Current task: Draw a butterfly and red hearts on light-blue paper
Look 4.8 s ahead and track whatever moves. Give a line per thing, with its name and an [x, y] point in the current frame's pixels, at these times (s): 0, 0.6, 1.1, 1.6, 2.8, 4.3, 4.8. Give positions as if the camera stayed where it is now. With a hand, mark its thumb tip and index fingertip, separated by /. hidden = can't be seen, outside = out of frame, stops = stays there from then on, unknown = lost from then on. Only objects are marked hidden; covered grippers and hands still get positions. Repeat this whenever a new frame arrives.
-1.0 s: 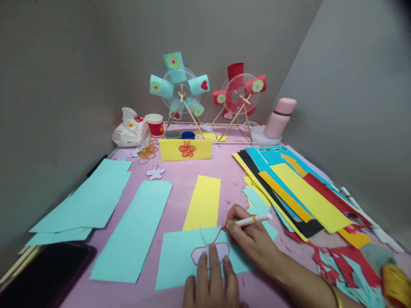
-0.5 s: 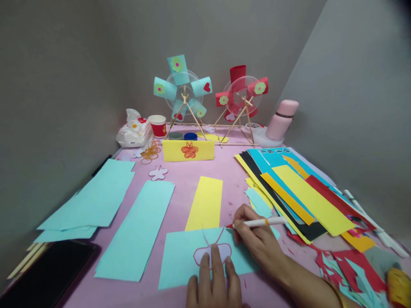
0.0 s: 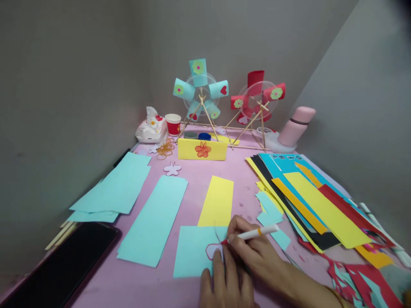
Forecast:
white marker with red tip: [252, 234] [250, 235] [248, 233] [245, 230] [242, 226] [244, 230] [241, 224]
right hand: [231, 236]/[233, 246] [230, 238]/[233, 247] [228, 237]/[231, 246] [226, 234]/[229, 244] [223, 230]/[225, 238] [225, 236]/[228, 244] [223, 230]/[225, 238]

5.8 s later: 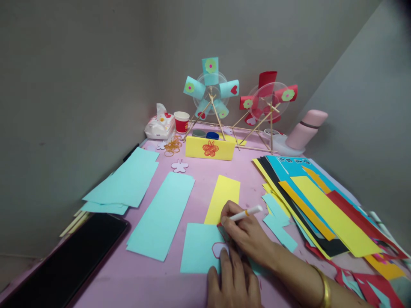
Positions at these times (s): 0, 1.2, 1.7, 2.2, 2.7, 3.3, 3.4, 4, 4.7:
white marker with red tip: [241, 216] [279, 229] [271, 228] [281, 252] [269, 261] [294, 237] [294, 233] [299, 237] [324, 243]
light-blue paper with red butterfly outline: [217, 249] [217, 249] [217, 249] [217, 249] [217, 249] [217, 249] [217, 249] [225, 237] [231, 230]
large lilac butterfly template: [220, 250] hidden hidden [237, 251] [234, 253] [267, 206] [270, 209] hidden hidden
right hand: [224, 218]/[227, 227] [250, 216]/[240, 217] [248, 218]/[242, 222] [262, 230]/[253, 228] [256, 240]/[250, 244] [288, 225]/[278, 221] [290, 220]/[279, 216] [275, 232]/[275, 216] [293, 219]/[294, 218]

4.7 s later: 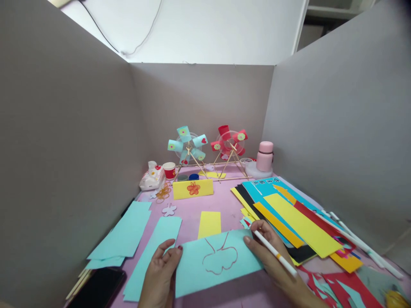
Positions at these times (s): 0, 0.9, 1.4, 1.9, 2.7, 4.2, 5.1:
white marker with red tip: [271, 248] [275, 245] [274, 247] [281, 236] [249, 281] [271, 261] [277, 257]
light-blue paper with red butterfly outline: [217, 261] [218, 247] [217, 248] [220, 265] [219, 273] [214, 244] [208, 234]
right hand: [247, 234]/[253, 234] [252, 228]/[256, 230] [251, 229]/[256, 232] [262, 219]/[259, 231] [229, 267]/[233, 276] [248, 238]/[252, 239] [252, 231]/[256, 234]

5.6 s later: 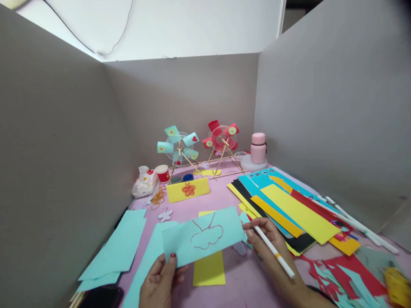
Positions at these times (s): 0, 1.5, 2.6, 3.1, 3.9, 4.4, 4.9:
white marker with red tip: [272, 248] [270, 252] [250, 293] [244, 291] [246, 294] [264, 277] [272, 300]
light-blue paper with red butterfly outline: [204, 236] [210, 240] [227, 274] stops
left hand: [184, 254]/[171, 255] [197, 260]/[180, 254] [207, 283]/[209, 263] [211, 292]/[214, 271] [208, 294]/[212, 269] [209, 290]/[212, 267] [215, 291]/[213, 266]
right hand: [248, 230]/[250, 229] [245, 235]/[250, 235] [227, 284]/[232, 291] [222, 285]/[226, 293] [225, 289]/[229, 296] [240, 266]/[248, 275] [244, 284]/[251, 292]

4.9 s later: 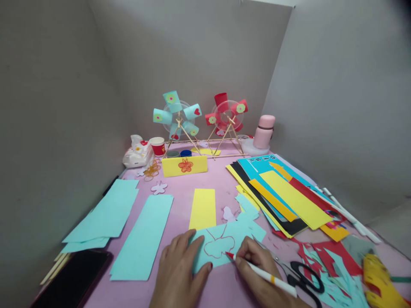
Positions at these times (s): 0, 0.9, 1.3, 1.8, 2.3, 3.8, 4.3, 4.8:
white marker with red tip: [262, 274] [258, 279] [274, 269] [277, 249] [263, 218] [241, 200] [243, 199] [225, 185]
large lilac butterfly template: [229, 215] [229, 215] [229, 215] [229, 215] [229, 215] [229, 215] [229, 208] [228, 203]
left hand: [205, 261]/[204, 240] [204, 261]/[205, 241] [204, 261]/[203, 239] [205, 265]/[202, 234] [205, 269]/[211, 244] [204, 274]/[210, 246] unknown
right hand: [235, 258]/[242, 266] [232, 265]/[239, 272] [249, 254]/[257, 262] [256, 225]/[256, 225] [248, 210]/[251, 209] [237, 198]/[235, 195] [237, 196]/[236, 194] [214, 181]/[216, 182]

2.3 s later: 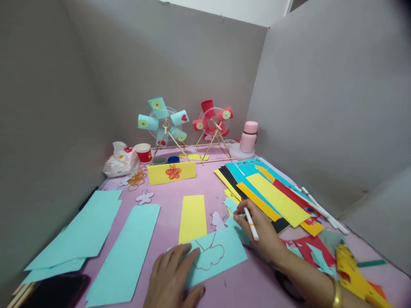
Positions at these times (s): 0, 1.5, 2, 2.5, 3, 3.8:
white marker with red tip: [250, 222] [230, 205] [231, 205] [213, 192] [215, 206] [236, 252]
large lilac butterfly template: [218, 221] [218, 221] [218, 215] [217, 211] [206, 244] [195, 255]
right hand: [236, 215]/[239, 215] [225, 204]/[223, 201] [225, 202]/[224, 200] [203, 189]/[205, 189] [202, 219]/[201, 207] [212, 250]/[218, 246]

